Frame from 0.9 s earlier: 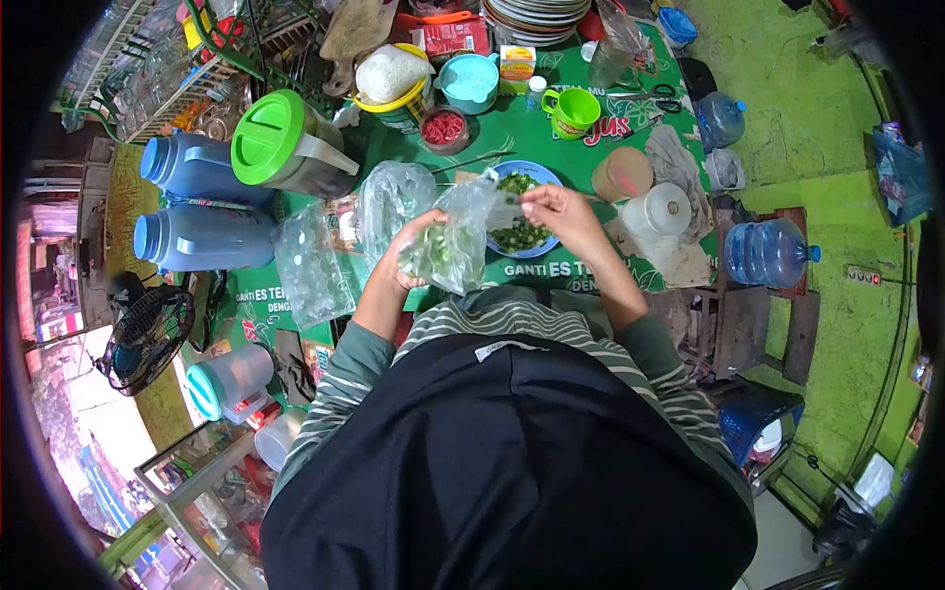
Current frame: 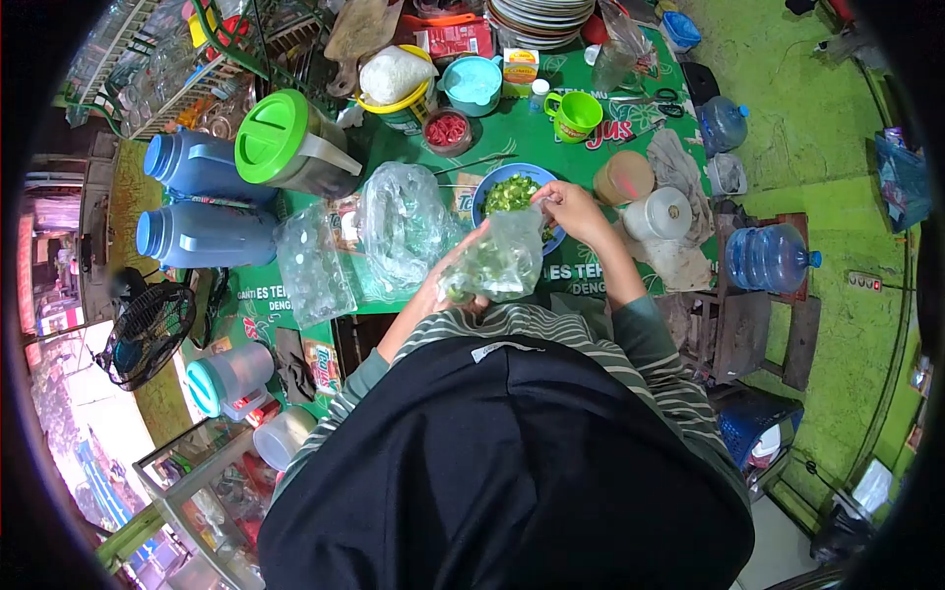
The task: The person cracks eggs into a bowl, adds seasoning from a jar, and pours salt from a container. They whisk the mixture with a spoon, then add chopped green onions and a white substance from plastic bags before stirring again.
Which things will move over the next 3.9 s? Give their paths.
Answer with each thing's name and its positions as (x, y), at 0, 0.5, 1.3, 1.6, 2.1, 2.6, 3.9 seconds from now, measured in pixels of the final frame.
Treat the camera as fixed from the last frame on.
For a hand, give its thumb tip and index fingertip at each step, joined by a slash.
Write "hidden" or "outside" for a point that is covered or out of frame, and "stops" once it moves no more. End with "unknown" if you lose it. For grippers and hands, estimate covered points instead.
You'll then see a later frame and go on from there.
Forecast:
clear plastic bag of chopped green onions: (495, 260) (489, 276) (506, 217) (482, 175) (532, 196) (541, 206) (492, 244)
left hand: (483, 221)/(504, 229) (486, 244)/(498, 253) (468, 239)/(477, 187) (492, 219)/(460, 126) (520, 212)/(536, 211) (560, 269)/(522, 254) (491, 251)/(470, 237)
right hand: (543, 205)/(534, 203) (539, 211)/(530, 200) (497, 206)/(489, 193) (466, 158)/(447, 133) (599, 79)/(594, 56) (563, 190)/(562, 188) (507, 270)/(494, 228)

